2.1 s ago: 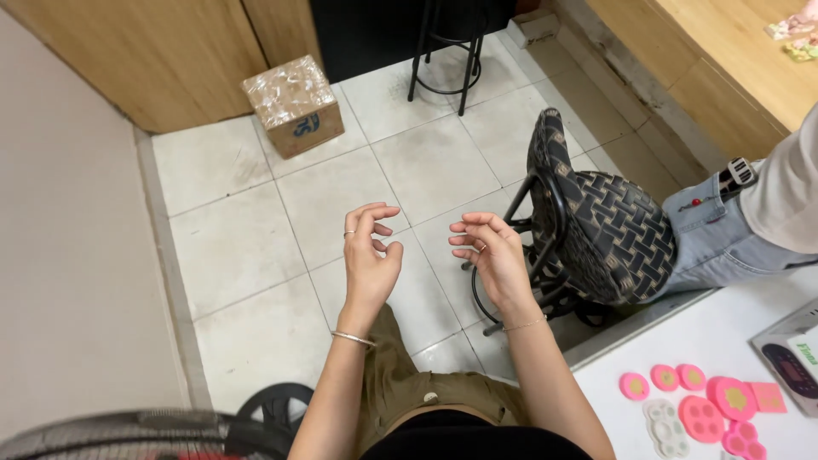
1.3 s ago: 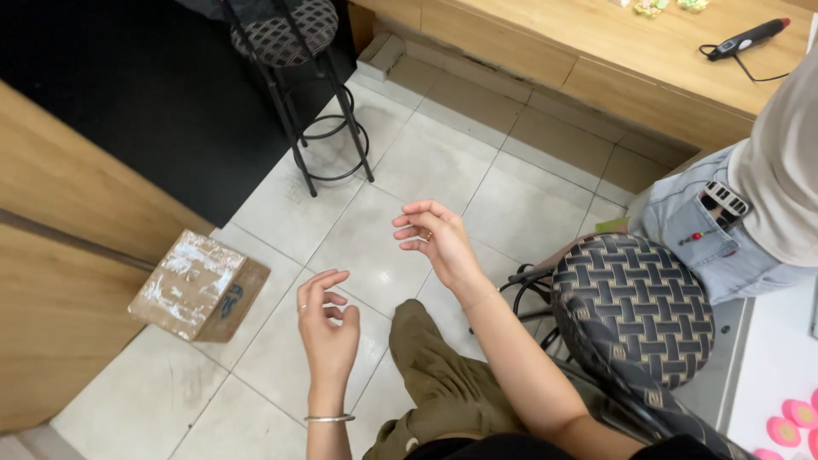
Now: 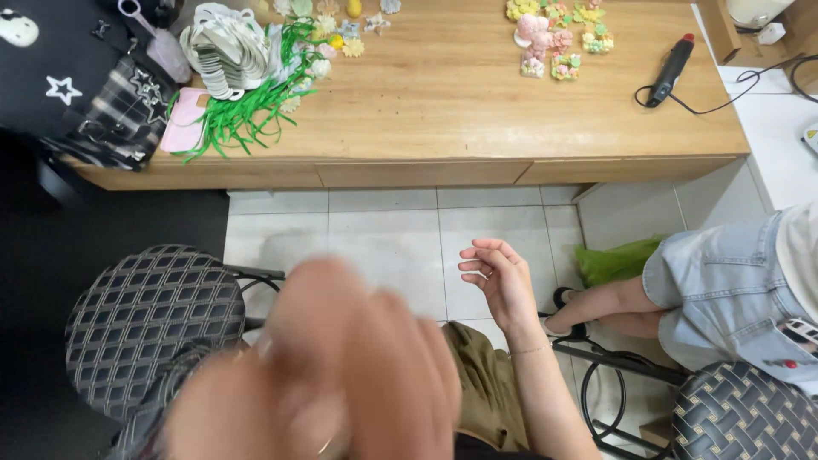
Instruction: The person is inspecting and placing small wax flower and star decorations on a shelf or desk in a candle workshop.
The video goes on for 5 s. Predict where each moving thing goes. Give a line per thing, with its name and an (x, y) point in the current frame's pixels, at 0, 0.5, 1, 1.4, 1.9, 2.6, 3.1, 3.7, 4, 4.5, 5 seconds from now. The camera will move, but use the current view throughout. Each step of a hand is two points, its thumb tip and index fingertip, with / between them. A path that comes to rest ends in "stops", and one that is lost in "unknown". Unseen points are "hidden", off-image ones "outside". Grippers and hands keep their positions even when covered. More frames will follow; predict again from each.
white wax star with seashells: (376, 23) (376, 23) (376, 23) (376, 23) (377, 30) outside outside outside outside outside outside
right hand: (486, 248)/(478, 242) (453, 134)/(445, 130) (424, 44)/(415, 43) (395, 57)/(399, 50) (380, 59)/(393, 41) outside (478, 5)/outside outside outside outside (470, 0)/outside

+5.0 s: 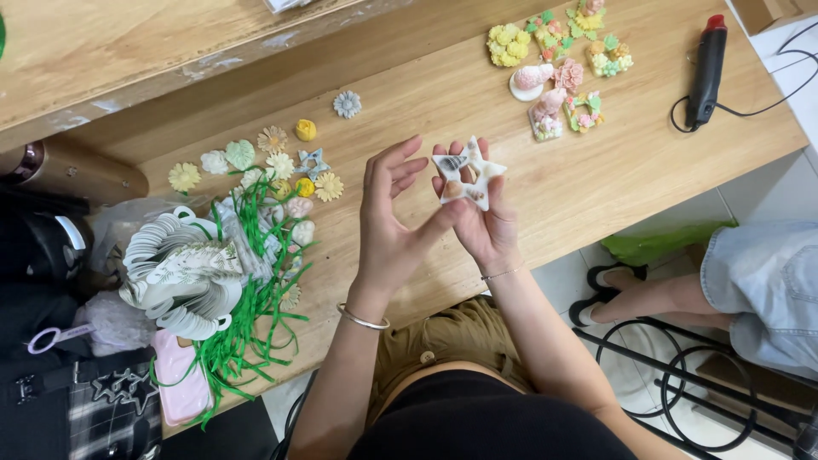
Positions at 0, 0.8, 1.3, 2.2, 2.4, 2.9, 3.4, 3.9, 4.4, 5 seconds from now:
white wax star with seashells: (468, 174) (456, 167) (435, 188) (395, 200) (408, 190) (395, 180) (407, 220) (457, 187) (584, 247) outside
left hand: (459, 201)/(415, 141) (465, 204)/(431, 150) (434, 209)/(413, 157) (383, 198)/(409, 156) (391, 190)/(410, 154) (389, 184)/(413, 160) (413, 227)/(417, 225) (398, 245)/(438, 253) (432, 224)/(458, 228) outside/(706, 428)
right hand: (503, 177)/(481, 140) (518, 166)/(486, 141) (495, 176)/(471, 157) (404, 232)/(450, 185) (451, 219)/(502, 172) (481, 192)/(455, 166) (465, 175)/(408, 166) (487, 187)/(447, 164) (606, 254)/(558, 214) outside

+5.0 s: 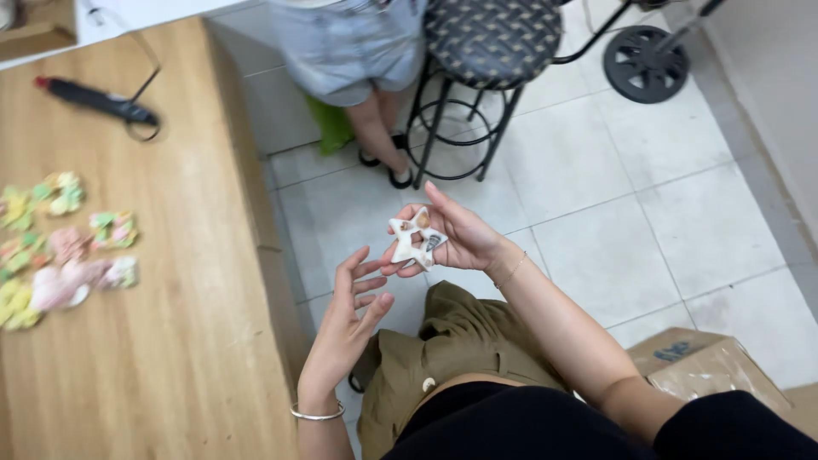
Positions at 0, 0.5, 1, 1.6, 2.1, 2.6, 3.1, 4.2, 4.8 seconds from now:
white wax star with seashells: (417, 239) (630, 205) (762, 117) outside outside outside outside outside outside
left hand: (393, 296)/(368, 252) (633, 242)/(641, 147) (768, 130)/(784, 93) outside outside outside outside outside outside
right hand: (434, 183)/(395, 228) (685, 170)/(624, 180) outside/(739, 100) outside outside outside outside outside outside

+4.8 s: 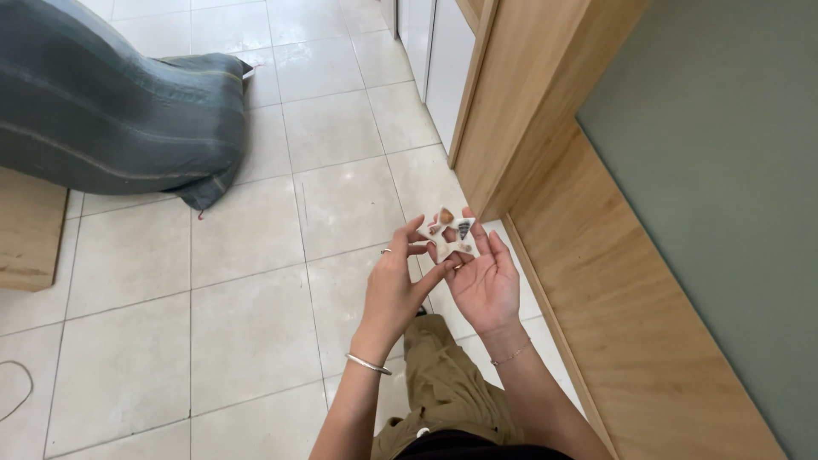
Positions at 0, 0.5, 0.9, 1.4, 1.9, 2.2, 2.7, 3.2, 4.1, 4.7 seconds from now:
white wax star with seashells: (449, 235) (413, 53) outside outside outside outside outside outside outside outside
left hand: (452, 267)/(420, 217) (413, 76)/(393, 46) outside outside outside outside outside outside outside outside
right hand: (493, 234)/(465, 211) (452, 56)/(428, 48) outside outside outside outside outside outside outside outside

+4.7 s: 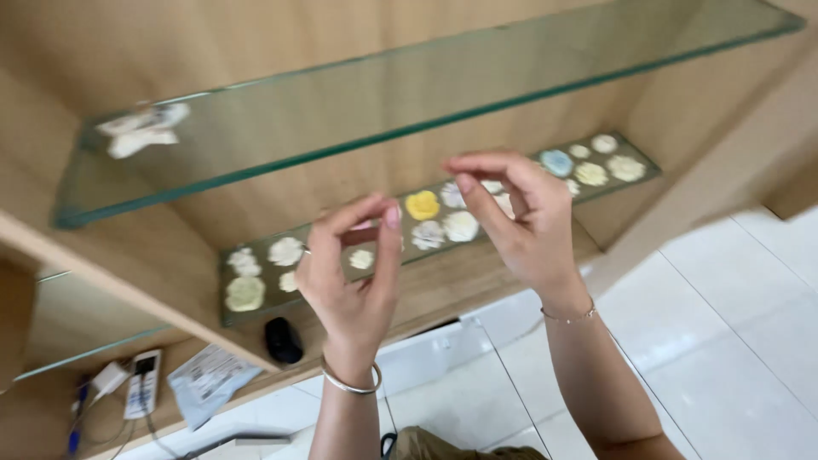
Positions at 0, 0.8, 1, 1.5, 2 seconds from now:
left hand: (388, 211)/(373, 201) outside outside outside outside
right hand: (464, 183)/(458, 162) outside outside outside outside

